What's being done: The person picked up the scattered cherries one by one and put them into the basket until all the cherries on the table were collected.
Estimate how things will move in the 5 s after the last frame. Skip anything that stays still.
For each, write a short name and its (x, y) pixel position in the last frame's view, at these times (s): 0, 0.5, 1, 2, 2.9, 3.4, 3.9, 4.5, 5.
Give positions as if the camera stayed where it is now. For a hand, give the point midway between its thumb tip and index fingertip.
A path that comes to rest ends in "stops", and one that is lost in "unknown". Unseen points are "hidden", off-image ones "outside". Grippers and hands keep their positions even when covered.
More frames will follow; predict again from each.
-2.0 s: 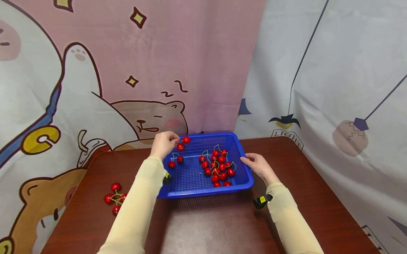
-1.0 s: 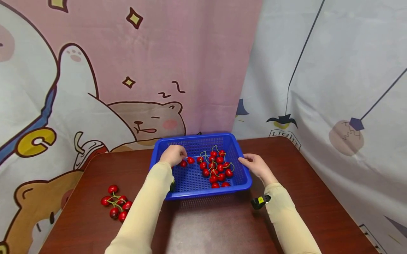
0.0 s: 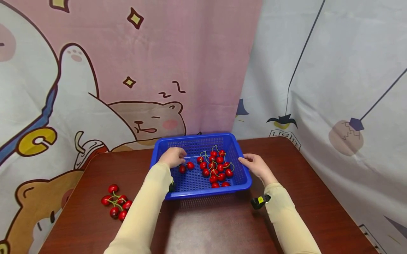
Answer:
pair of red cherries: (125, 210) (125, 210) (125, 210) (125, 210) (125, 210) (125, 210) (124, 211) (125, 196) (124, 180)
left hand: (187, 159) (183, 148) (171, 141) (135, 169) (117, 199) (119, 203) (118, 204) (115, 196) (116, 179)

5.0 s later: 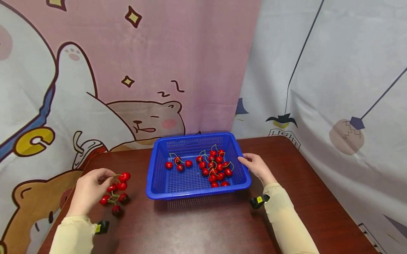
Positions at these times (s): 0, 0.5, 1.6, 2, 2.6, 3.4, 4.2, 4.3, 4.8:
pair of red cherries: (123, 181) (133, 170) (173, 162) (174, 163) (172, 170) stops
left hand: (114, 179) (125, 167) (172, 156) (176, 158) (174, 162) (179, 156) (163, 150) (158, 150) (137, 163)

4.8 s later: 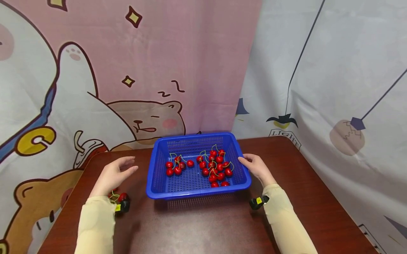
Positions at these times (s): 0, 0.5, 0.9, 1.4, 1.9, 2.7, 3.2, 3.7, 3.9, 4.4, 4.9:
pair of red cherries: (121, 201) (121, 201) (121, 201) (121, 201) (121, 201) (120, 204) (119, 200) (120, 187) (125, 181) (144, 164) (167, 155)
left hand: (137, 163) (128, 179) (114, 189) (109, 196) (113, 200) (115, 200) (111, 195) (113, 185) (118, 178) (136, 159) (162, 149)

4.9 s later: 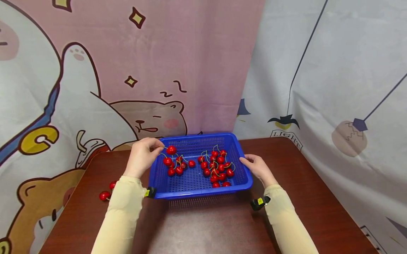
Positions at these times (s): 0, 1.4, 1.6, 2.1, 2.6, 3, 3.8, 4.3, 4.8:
pair of red cherries: (169, 155) (188, 170) stops
left hand: (164, 148) (190, 163) (191, 163) (193, 162) (191, 157) (179, 154) (140, 166) (126, 183) (122, 195)

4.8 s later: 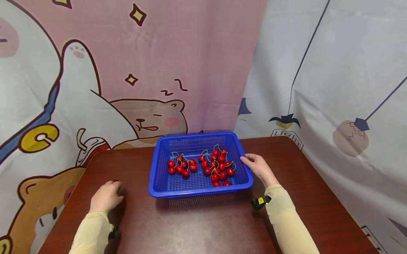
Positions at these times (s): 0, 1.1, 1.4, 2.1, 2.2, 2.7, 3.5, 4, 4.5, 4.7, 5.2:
pair of red cherries: hidden (112, 185) (113, 185) (128, 180) (130, 177) (150, 166) (178, 166) (180, 173) (178, 177) (179, 179) (178, 186)
left hand: (122, 193) (115, 195) (115, 190) (125, 176) (126, 173) (146, 160) (182, 160) (184, 165) (182, 172) (182, 173) unknown

